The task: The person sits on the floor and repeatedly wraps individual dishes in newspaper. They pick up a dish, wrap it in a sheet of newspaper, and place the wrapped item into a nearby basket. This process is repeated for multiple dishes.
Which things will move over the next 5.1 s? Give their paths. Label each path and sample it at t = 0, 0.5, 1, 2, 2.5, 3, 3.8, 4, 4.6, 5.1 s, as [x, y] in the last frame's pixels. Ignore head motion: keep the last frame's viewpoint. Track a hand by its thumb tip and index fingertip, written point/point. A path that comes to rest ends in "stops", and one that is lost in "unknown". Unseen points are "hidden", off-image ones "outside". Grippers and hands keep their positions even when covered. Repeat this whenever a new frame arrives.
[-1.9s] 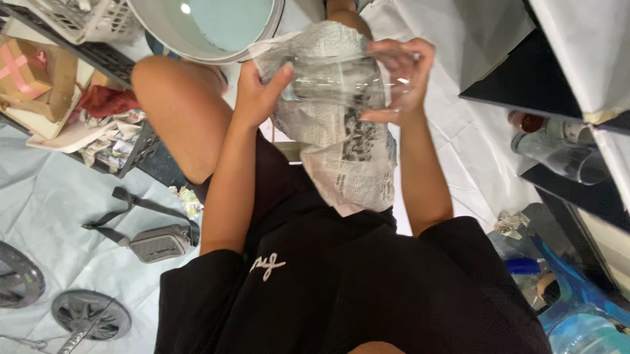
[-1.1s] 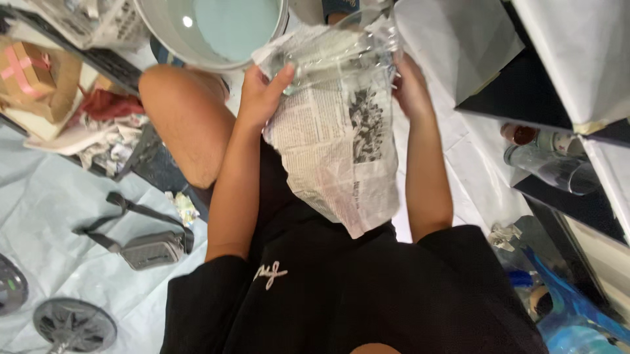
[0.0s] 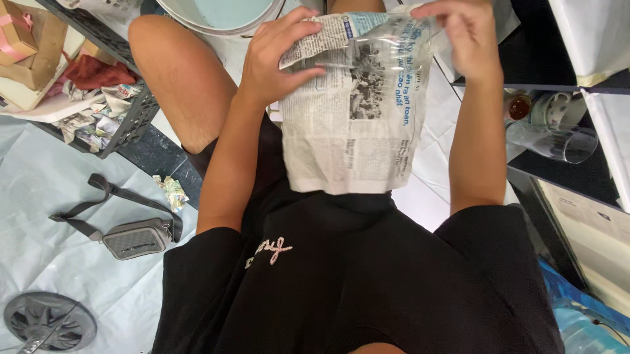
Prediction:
clear glass vase: [364, 54] [368, 59] [362, 66] [371, 91] hidden hidden hidden hidden hidden hidden
newspaper sheet with red and blue headlines: [349, 103] [339, 107] [341, 105] [346, 115] [359, 94] [363, 99] [362, 131] [358, 138] [359, 146] [355, 149]
left hand: [322, 75]/[315, 27] [319, 77]/[316, 37] [319, 70]/[314, 31] [355, 98]/[373, 56] [361, 85]/[382, 49] [360, 100]/[363, 54] [351, 156]/[364, 133] [341, 163]/[363, 136] [332, 161]/[365, 129] [339, 159]/[365, 128]
right hand: [450, 21]/[427, 12] [388, 78]/[382, 28] [381, 84]/[387, 52] [392, 109]/[388, 81] [393, 92]/[396, 41] [390, 107]/[394, 73] [382, 161]/[408, 125] [391, 168]/[412, 131] [404, 163]/[411, 116] [396, 177]/[364, 110]

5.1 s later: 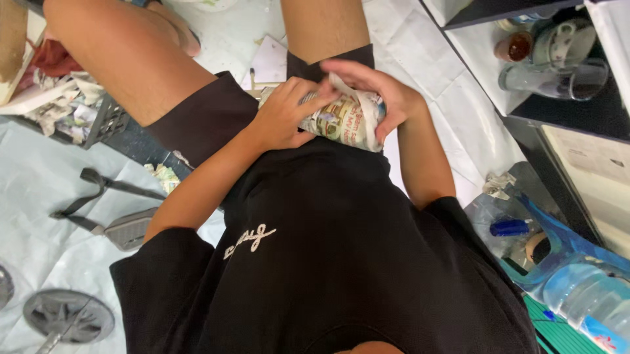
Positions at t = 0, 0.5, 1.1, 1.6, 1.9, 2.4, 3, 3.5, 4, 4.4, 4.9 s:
newspaper sheet with red and blue headlines: [333, 116] [333, 114] [333, 119] [335, 114] [331, 113] [316, 103] [224, 42] [134, 48] outside outside outside
left hand: [320, 130]/[341, 91] [320, 129]/[342, 91] [316, 129]/[343, 97] [316, 129]/[338, 91] [314, 127]/[334, 87] [313, 126]/[319, 75] [242, 80]/[226, 36] [167, 72]/[157, 24] [82, 56]/[83, 18] [62, 52]/outside outside
right hand: [379, 141]/[335, 69] [373, 123]/[376, 111] [379, 127]/[371, 119] [382, 165]/[377, 126] [377, 136]/[373, 126] [359, 123]/[363, 111] [316, 89]/[317, 5] [216, 56]/[192, 28] [163, 85]/outside [136, 73]/outside outside

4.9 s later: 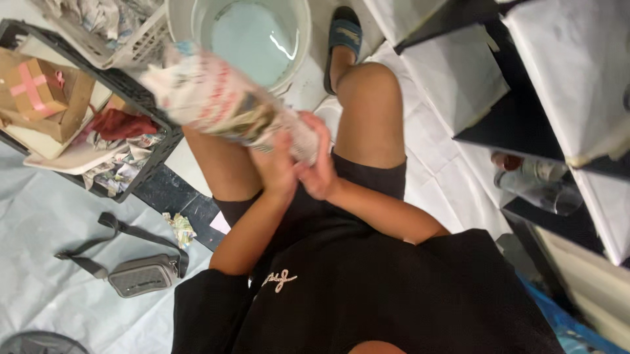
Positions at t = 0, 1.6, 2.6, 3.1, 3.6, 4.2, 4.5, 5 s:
newspaper sheet with red and blue headlines: [231, 106] hidden hidden [494, 81] stops
newspaper sheet with blue headline: hidden hidden hidden hidden [123, 62] [123, 62] [128, 57] [82, 48]
left hand: [283, 134]/[272, 113] [439, 186]/[452, 175] [442, 183]/[458, 164] [306, 152]/[315, 144] [164, 76]/[165, 64] [149, 79]/[119, 65] [148, 61]/[123, 52] [55, 38]/[60, 36]

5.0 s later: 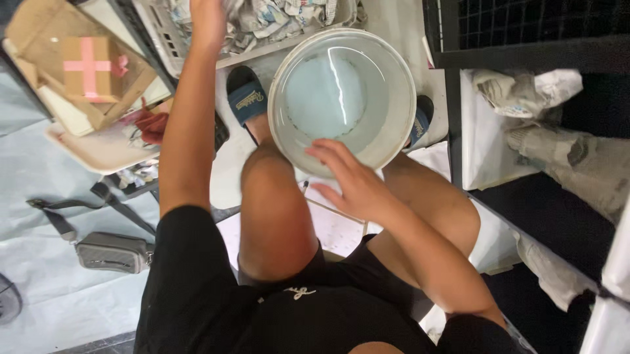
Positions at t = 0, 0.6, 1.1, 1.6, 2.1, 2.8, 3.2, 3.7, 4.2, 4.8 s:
newspaper sheet with blue headline: [228, 15] [409, 311] [450, 299] [426, 270] [434, 248] [478, 267] [473, 326] [486, 308] [526, 327] [486, 282]
left hand: outside [375, 341]/[409, 266] [421, 256]/[424, 249] [424, 247]/[427, 233] [414, 257]/[417, 231] [463, 288]/[462, 273] [452, 328]/[504, 322] [453, 289]/[461, 273] [462, 274]/[460, 263] [457, 287]/[488, 273]
right hand: [314, 187]/[308, 149] [391, 272]/[415, 246] [445, 298]/[451, 291] [436, 242]/[427, 230] [440, 230]/[423, 220] [461, 291]/[455, 279] [439, 282]/[439, 267] [450, 296]/[454, 281] [507, 338]/[518, 321] [453, 297]/[447, 283]

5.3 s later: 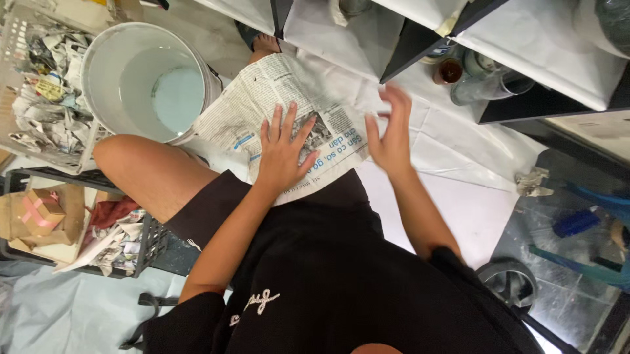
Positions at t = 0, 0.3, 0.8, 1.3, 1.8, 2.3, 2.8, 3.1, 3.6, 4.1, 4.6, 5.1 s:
newspaper sheet with blue headline: [281, 123] [284, 134] [281, 136] [286, 125] [259, 114] [277, 119] [233, 129] [264, 126] [276, 121] [286, 135] [268, 140] [300, 140]
striped ceramic cup: hidden hidden outside outside [261, 114] [271, 111] [268, 108] [275, 110] [262, 111] hidden hidden hidden
left hand: [320, 153]/[315, 120] [322, 173]/[324, 143] [321, 173]/[319, 158] [349, 166]/[347, 156] [333, 190]/[338, 176] [234, 116]/[233, 118] [203, 134]/[200, 130] [249, 151]/[249, 133] [256, 125]/[259, 122] [270, 131]/[260, 124] [257, 123]/[231, 89] [273, 127]/[277, 104]
right hand: [368, 115]/[383, 91] outside outside [341, 49]/[342, 41] [268, 133]/[262, 119] [275, 136]/[267, 127] [271, 134]/[266, 124] [286, 143]/[275, 133] [315, 85]/[325, 61] [291, 116]/[283, 112] [279, 150]/[271, 124] [333, 130]/[332, 116]

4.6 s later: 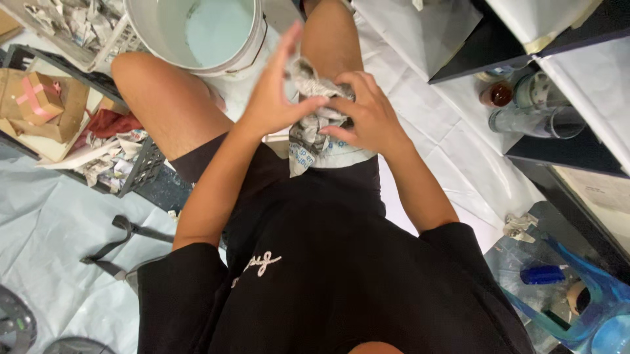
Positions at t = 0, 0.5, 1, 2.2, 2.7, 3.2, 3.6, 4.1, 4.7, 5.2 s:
newspaper sheet with blue headline: [323, 118] [345, 127] [316, 115] [346, 85] [341, 81] [407, 40] [434, 41] [436, 11] [436, 11] hidden
left hand: [323, 97]/[311, 51] [328, 105]/[345, 84] [322, 97]/[334, 75] [343, 127]/[352, 109] [340, 121]/[329, 100] [329, 65]/[325, 31] [327, 83]/[331, 58] [298, 85]/[301, 71] [81, 77]/[81, 67] [115, 76]/[119, 83]
right hand: [325, 131]/[328, 102] [377, 130]/[379, 116] [316, 147]/[325, 113] [355, 106]/[354, 88] [350, 121]/[341, 101] [389, 80]/[405, 72] [452, 40]/[473, 28] [417, 63]/[432, 38] [148, 72]/[123, 59] [112, 74]/[91, 61]

